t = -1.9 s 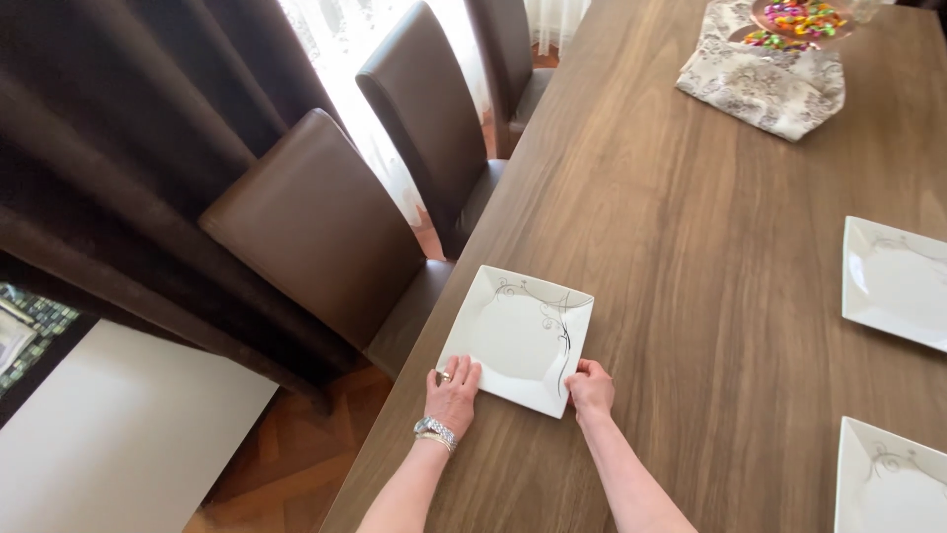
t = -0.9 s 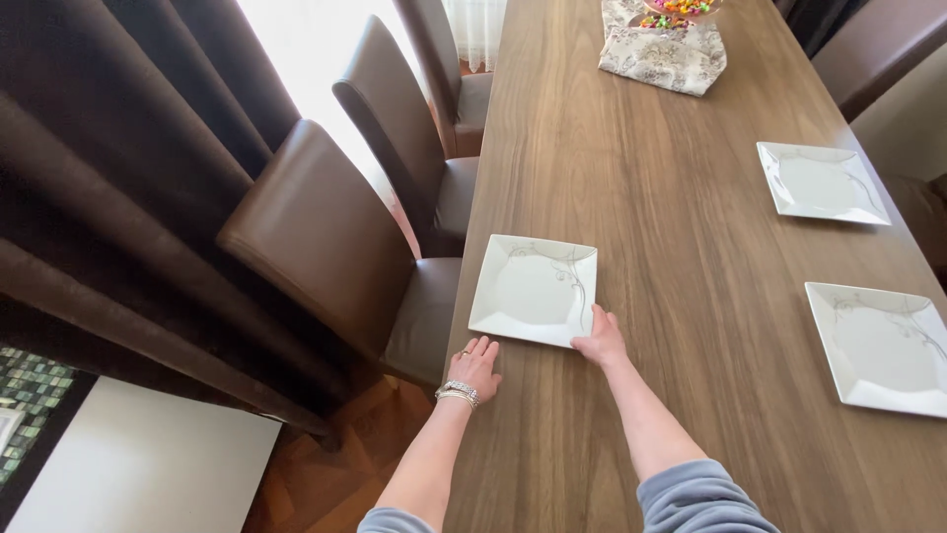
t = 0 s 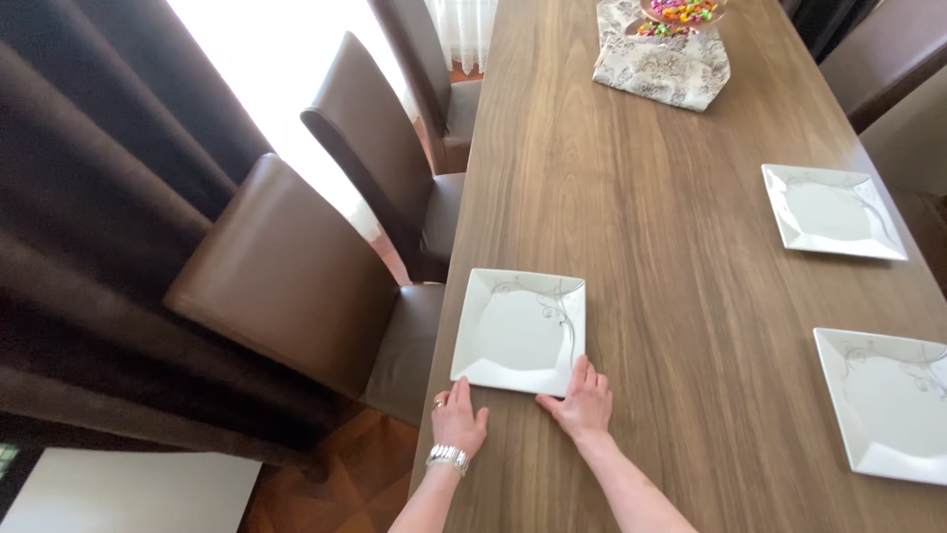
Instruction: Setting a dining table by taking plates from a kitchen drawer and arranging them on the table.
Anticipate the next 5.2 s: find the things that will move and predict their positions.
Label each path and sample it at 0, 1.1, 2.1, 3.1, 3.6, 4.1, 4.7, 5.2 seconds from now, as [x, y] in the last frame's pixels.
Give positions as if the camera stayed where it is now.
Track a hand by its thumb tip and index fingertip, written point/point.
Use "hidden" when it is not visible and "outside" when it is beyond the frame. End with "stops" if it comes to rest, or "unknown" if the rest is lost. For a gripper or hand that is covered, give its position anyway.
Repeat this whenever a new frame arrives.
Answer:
white square plate with swirl pattern: [519, 330] [512, 375] hidden hidden hidden hidden hidden hidden
left hand: [484, 409]/[464, 378] [410, 526]/[416, 503] outside unknown
right hand: [537, 398]/[584, 357] [419, 517]/[399, 505] outside unknown

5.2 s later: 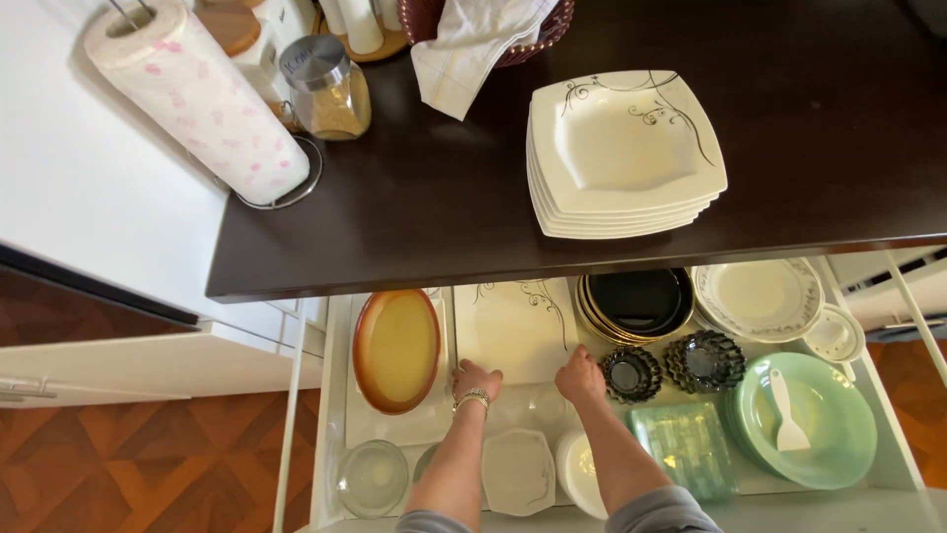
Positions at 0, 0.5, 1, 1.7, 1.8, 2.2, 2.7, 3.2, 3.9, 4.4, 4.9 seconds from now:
white square plate with swirl pattern: [515, 327] [509, 330] [507, 327] [508, 382] [504, 405] [419, 509] outside outside outside outside hidden
left hand: [497, 373]/[463, 363] [469, 368]/[455, 369] [456, 374]/[452, 373] [449, 413]/[450, 400] [437, 418]/[446, 414] outside/[389, 519] outside outside outside outside unknown
right hand: [564, 369]/[582, 350] [567, 368]/[573, 366] [571, 361]/[578, 356] [590, 392]/[600, 379] [595, 413]/[606, 392] [583, 471]/[571, 448] outside/[558, 507] outside/[533, 511] outside/[373, 527] outside outside

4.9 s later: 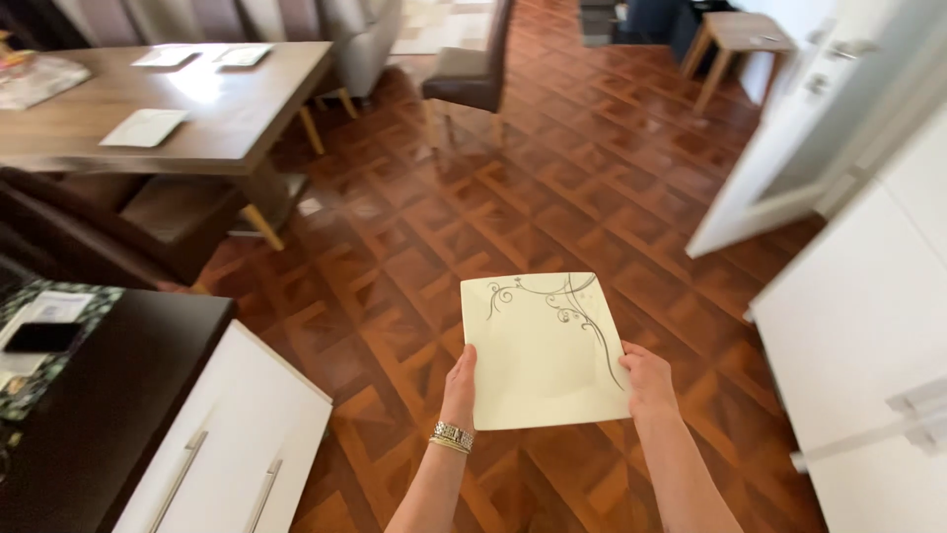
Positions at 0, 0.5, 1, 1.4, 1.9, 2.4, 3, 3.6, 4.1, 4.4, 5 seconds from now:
white square plate with swirl pattern: [543, 349] [456, 217] [381, 169] [335, 131] [295, 111] [281, 115] [268, 108] [265, 101] [273, 113] stops
left hand: [477, 341]/[487, 343] [407, 229]/[412, 237] [342, 187]/[349, 185] [308, 158]/[307, 158] [277, 136]/[275, 140] [272, 146]/[271, 148] [259, 133]/[262, 135] [234, 129]/[240, 134] [191, 154]/[174, 153] [184, 155]/[170, 155] [189, 147]/[166, 147]
right hand: [612, 361]/[614, 341] [506, 211]/[500, 197] [425, 154]/[414, 148] [364, 108]/[357, 105] [318, 88]/[310, 87] [299, 86]/[291, 86] [288, 88]/[280, 90] [284, 79]/[278, 87] [288, 89]/[283, 94] stops

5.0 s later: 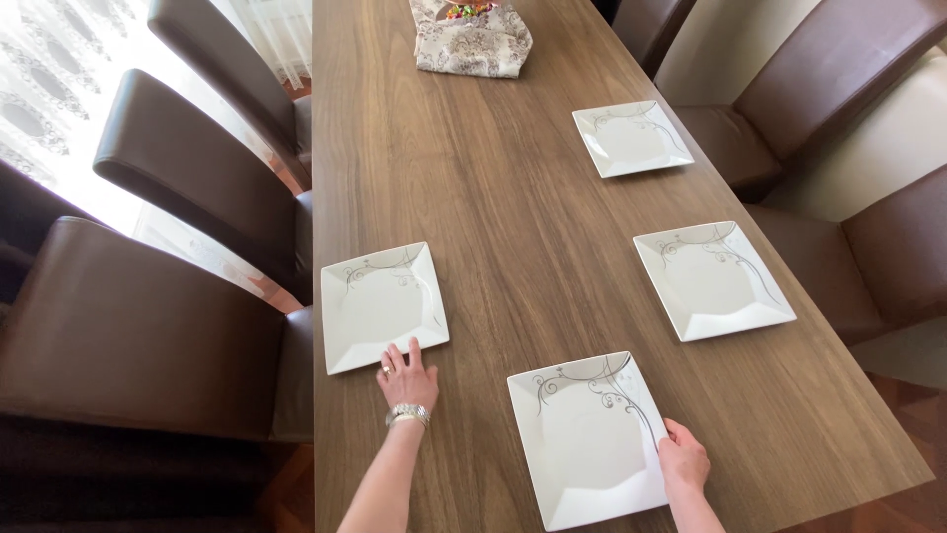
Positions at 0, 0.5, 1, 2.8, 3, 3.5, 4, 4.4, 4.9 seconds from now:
white square plate with swirl pattern: [383, 305] [382, 307] [382, 304] [380, 186] stops
white square plate with swirl pattern: [589, 438] [593, 431] [573, 424] [413, 361] [410, 356] [411, 360] [404, 361] stops
left hand: [433, 370]/[412, 340] [467, 428]/[449, 406] [415, 375]/[401, 347] [394, 339]/[382, 316] [424, 411]/[399, 374] [431, 428]/[407, 388] [421, 426]/[417, 401] [402, 431]/[409, 401] [399, 433]/[407, 405]
right hand: [671, 445]/[661, 422] [669, 454]/[672, 450] [652, 453]/[644, 452] [487, 418]/[487, 407] [487, 408]/[479, 395] [517, 375]/[517, 367] [672, 346]/[686, 324] [675, 354]/[685, 336] [669, 352]/[680, 341]

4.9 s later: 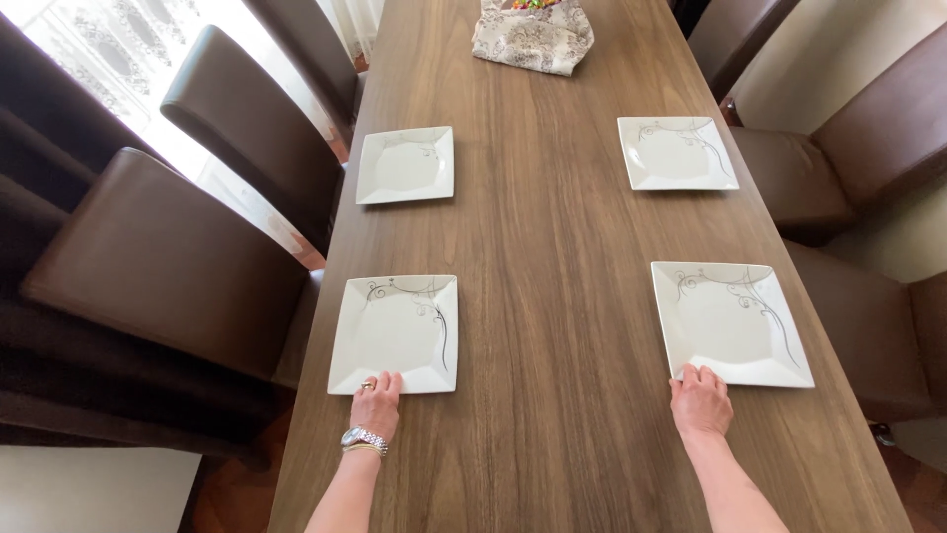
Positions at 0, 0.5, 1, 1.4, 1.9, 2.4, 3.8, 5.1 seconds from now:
left hand: [382, 401]/[395, 377] [412, 408]/[410, 389] outside outside outside unknown
right hand: [671, 382]/[686, 373] [555, 376]/[556, 357] outside outside outside unknown

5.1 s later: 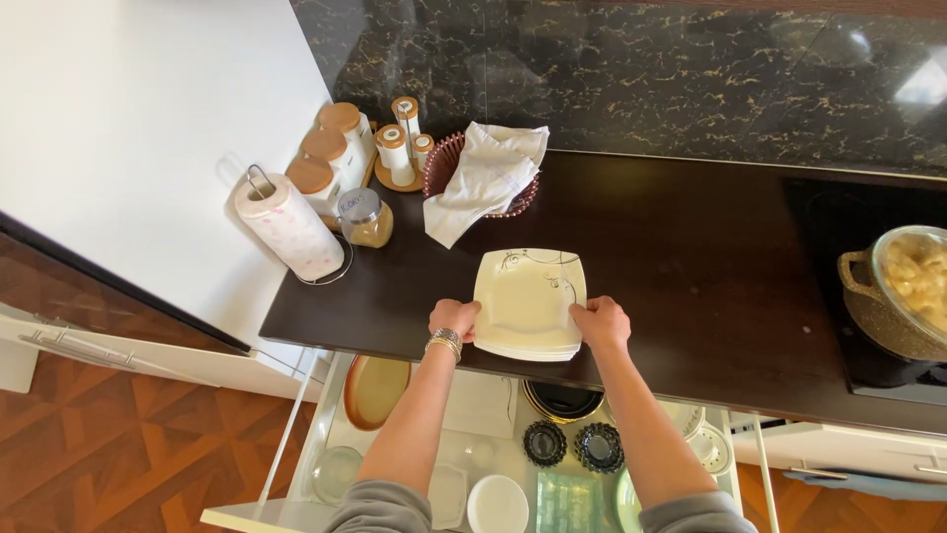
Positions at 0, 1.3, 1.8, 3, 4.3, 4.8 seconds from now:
white square bowl with swirl pattern: [528, 298] [582, 292] [529, 297] [419, 346] hidden hidden
white square bowl with swirl pattern: hidden hidden hidden [527, 304] [483, 310] [477, 312]
left hand: [478, 308]/[475, 321] [500, 295]/[489, 296] [489, 290]/[481, 293] [387, 365]/[384, 344] [415, 330]/[415, 320] [417, 332]/[418, 324]
right hand: [572, 309]/[586, 312] [627, 306]/[632, 307] [578, 299]/[584, 300] [566, 303]/[582, 312] [525, 296]/[532, 290] [515, 299]/[526, 293]

